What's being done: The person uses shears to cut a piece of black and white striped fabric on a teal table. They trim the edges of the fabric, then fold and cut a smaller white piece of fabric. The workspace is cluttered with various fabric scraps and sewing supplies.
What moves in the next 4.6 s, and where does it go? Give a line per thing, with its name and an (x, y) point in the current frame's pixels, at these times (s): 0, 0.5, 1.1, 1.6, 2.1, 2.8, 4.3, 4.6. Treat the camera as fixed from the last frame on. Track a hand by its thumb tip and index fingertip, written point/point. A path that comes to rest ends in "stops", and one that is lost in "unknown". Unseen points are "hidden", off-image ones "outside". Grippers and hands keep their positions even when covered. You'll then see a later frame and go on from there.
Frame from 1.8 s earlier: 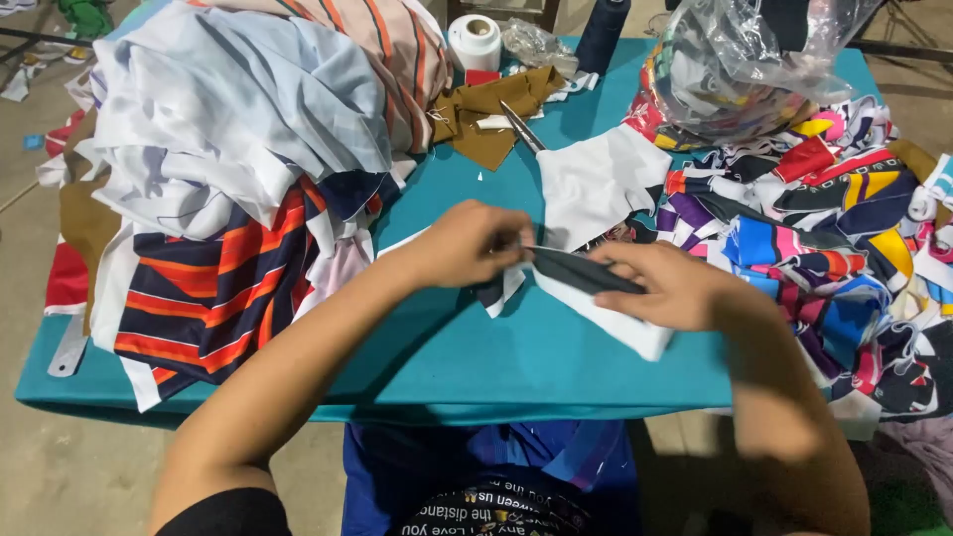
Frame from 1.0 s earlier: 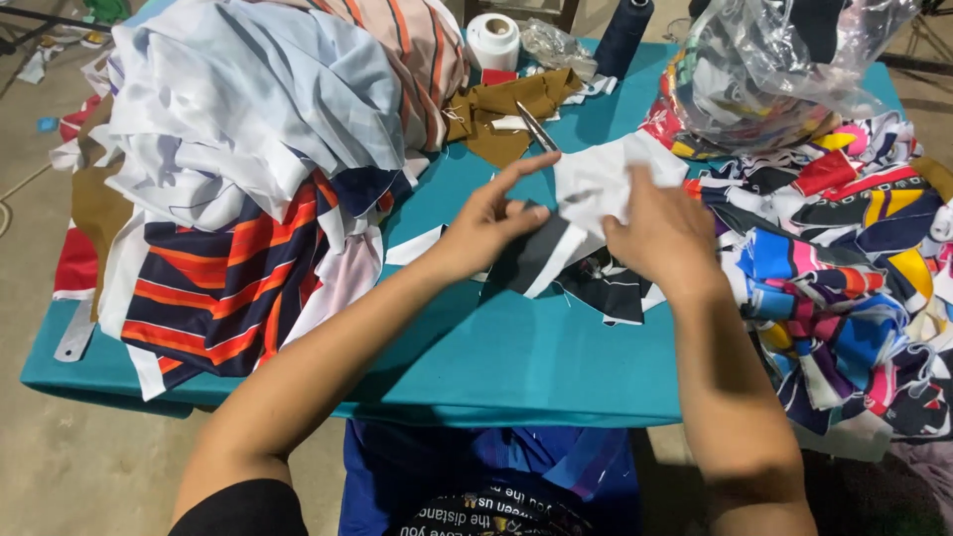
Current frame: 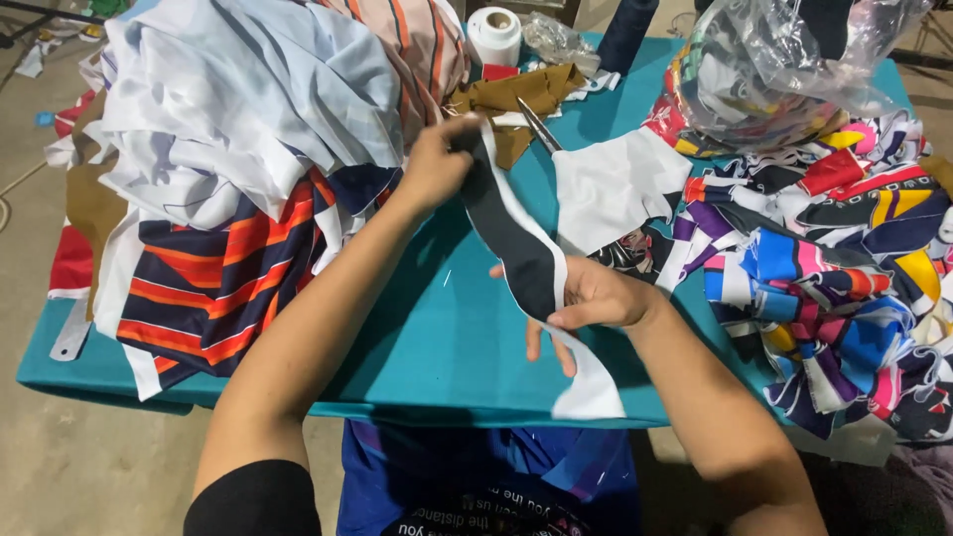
black fabric strip with white edges: (521, 250) (525, 193) (497, 201) (503, 195) (513, 191) (501, 181) (493, 164) (495, 165)
left hand: (465, 157)/(484, 120) (493, 119)/(482, 44) (487, 171)/(480, 128) (494, 178)/(504, 161) (509, 181)/(537, 178) (541, 207)/(508, 262) (516, 212)/(536, 212) (510, 207)/(531, 208)
right hand: (548, 316)/(503, 290) (526, 272)/(509, 236) (513, 289)/(497, 270) (515, 270)/(503, 254) (520, 252)/(512, 225) (545, 227)/(579, 166) (600, 257)/(643, 214) (578, 290)/(566, 247)

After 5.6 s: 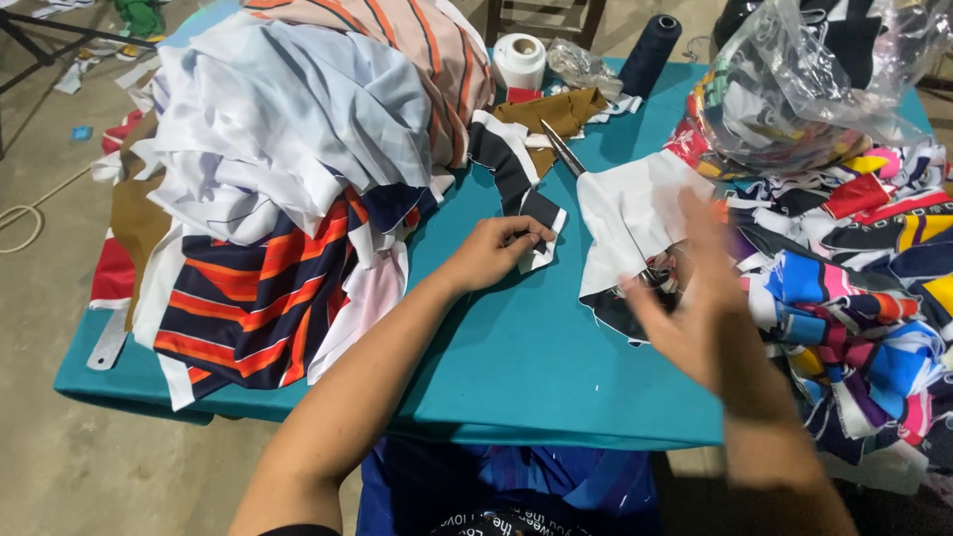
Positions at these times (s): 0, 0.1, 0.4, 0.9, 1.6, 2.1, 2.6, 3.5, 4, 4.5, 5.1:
large shears with cloth-wrapped handle: (572, 161) (572, 161) (572, 161) (572, 161) (572, 161) (572, 161) (572, 161) (572, 161) (572, 161) (577, 163) (674, 204)
white and black pinstriped fabric piece: (637, 231) (637, 231) (637, 231) (637, 231) (637, 231) (637, 231) (637, 231) (630, 236) (629, 234) (659, 226) (659, 226)
right hand: (640, 285)/(671, 222) (706, 331)/(686, 364) (635, 319)/(606, 267) (673, 353)/(663, 346) (636, 341)/(628, 317) (629, 383)/(639, 317) (658, 315)/(659, 310) (659, 197)/(657, 197) (652, 223)/(659, 196) (632, 262)/(640, 229) (694, 240)/(705, 230)

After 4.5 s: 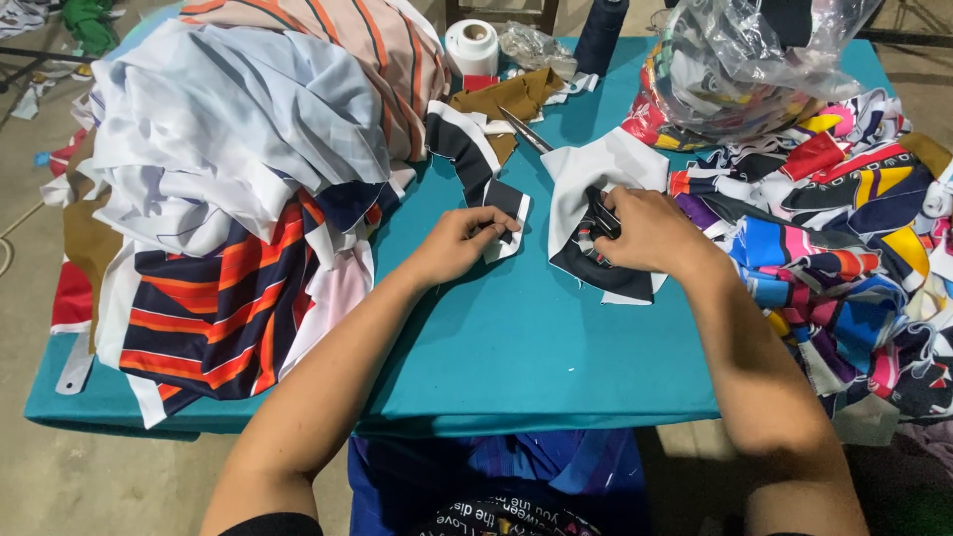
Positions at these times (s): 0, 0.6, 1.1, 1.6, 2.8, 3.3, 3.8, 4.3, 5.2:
black fabric strip with white edges: (476, 177) (483, 179) (479, 178) (483, 177) (544, 214) (525, 202) (517, 204) (505, 192) (509, 179)
large shears with cloth-wrapped handle: (541, 144) (638, 177) (765, 216) (799, 288) (683, 238) (590, 183) (562, 176) (562, 172) (589, 167)
left hand: (497, 225)/(516, 230) (503, 228)/(522, 232) (504, 227)/(522, 235) (503, 227)/(523, 236) (632, 265)/(664, 237) (569, 290)/(566, 236) (481, 160)/(484, 156) (459, 102)/(464, 28) (505, 205)/(506, 174)
right hand: (602, 239)/(609, 206) (658, 211)/(670, 201) (796, 285)/(843, 258) (827, 372)/(865, 361) (653, 331)/(679, 291) (569, 249)/(593, 216) (540, 253)/(561, 222) (545, 236)/(559, 215) (561, 225)/(596, 200)

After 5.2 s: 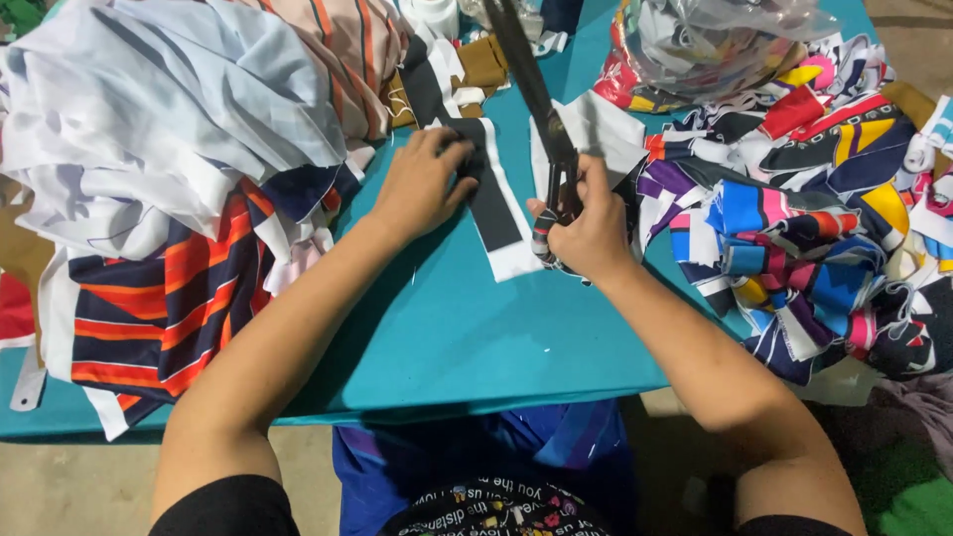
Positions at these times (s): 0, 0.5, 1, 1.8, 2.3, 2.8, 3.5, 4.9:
black fabric strip with white edges: (474, 153) (463, 146) (460, 142) (462, 150) (446, 127) (428, 113) (428, 116) (405, 111)
large shears with cloth-wrapped handle: (555, 137) (577, 122) (533, 139) (559, 125) (535, 149) (515, 182) (513, 191) (455, 215)
left hand: (471, 182)/(471, 149) (471, 210)/(455, 209) (490, 218)/(496, 212) (477, 205)/(504, 213) (453, 167)/(442, 119) (448, 154)/(433, 106) (425, 143)/(412, 99) (414, 142)/(387, 92)
right hand: (529, 202)/(564, 173) (553, 189)/(585, 161) (515, 207)/(544, 159) (534, 196)/(569, 147) (511, 215)/(528, 163) (540, 219)/(501, 212) (529, 205)/(495, 216) (465, 256)/(448, 249)

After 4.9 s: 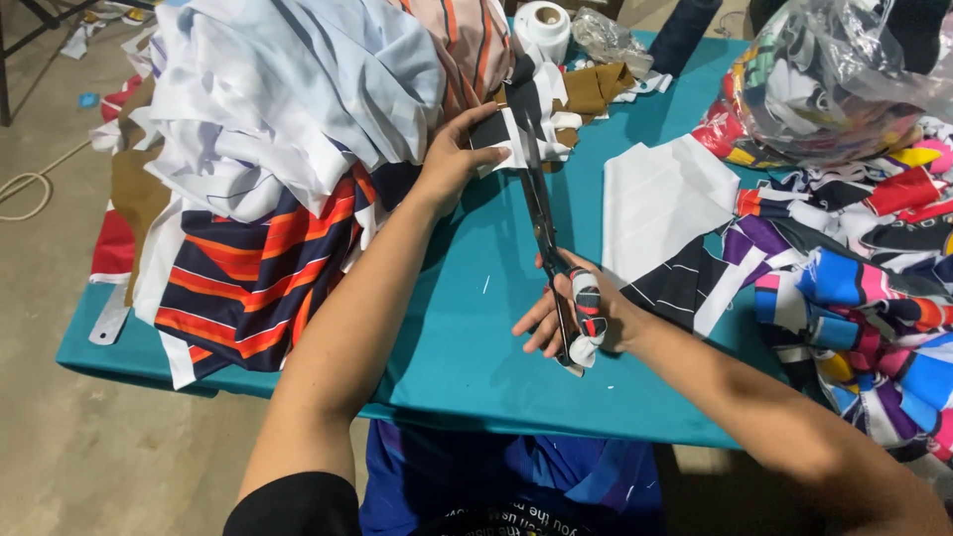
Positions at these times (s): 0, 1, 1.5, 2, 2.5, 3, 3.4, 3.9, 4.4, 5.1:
large shears with cloth-wrapped handle: (543, 231) (569, 152) (547, 203) (530, 223) (537, 216) (541, 222) stops
left hand: (512, 154)/(495, 103) (503, 154)/(491, 100) (504, 146)/(488, 95) (505, 148)/(488, 96) (505, 150)/(487, 94) (512, 163)/(498, 97) (513, 170)/(503, 98) stops
right hand: (548, 273)/(528, 263) (582, 159)/(547, 166) (600, 255)/(537, 239) (541, 258)/(519, 252) (604, 297)/(532, 248) (552, 257)/(529, 248) (552, 264)/(530, 248) (532, 275)/(525, 252) (533, 269)/(528, 254) (530, 267)/(527, 256)

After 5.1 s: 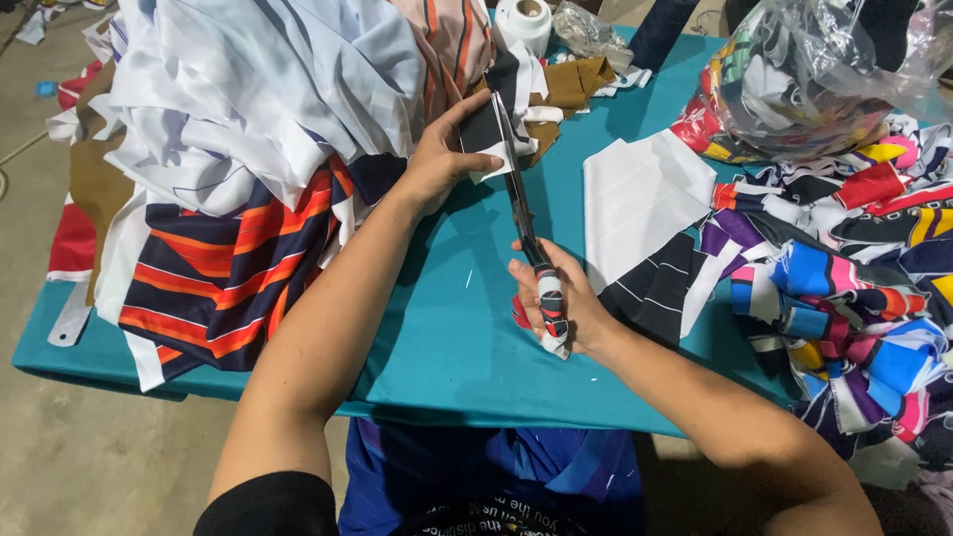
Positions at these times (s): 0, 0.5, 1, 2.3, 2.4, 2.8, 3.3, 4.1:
left hand: (500, 167)/(492, 95) (489, 134)/(486, 92) (494, 152)/(487, 91) (498, 158)/(490, 93) (497, 159)/(490, 92) (497, 161)/(492, 92) (491, 147)/(485, 93) (500, 160)/(493, 92)

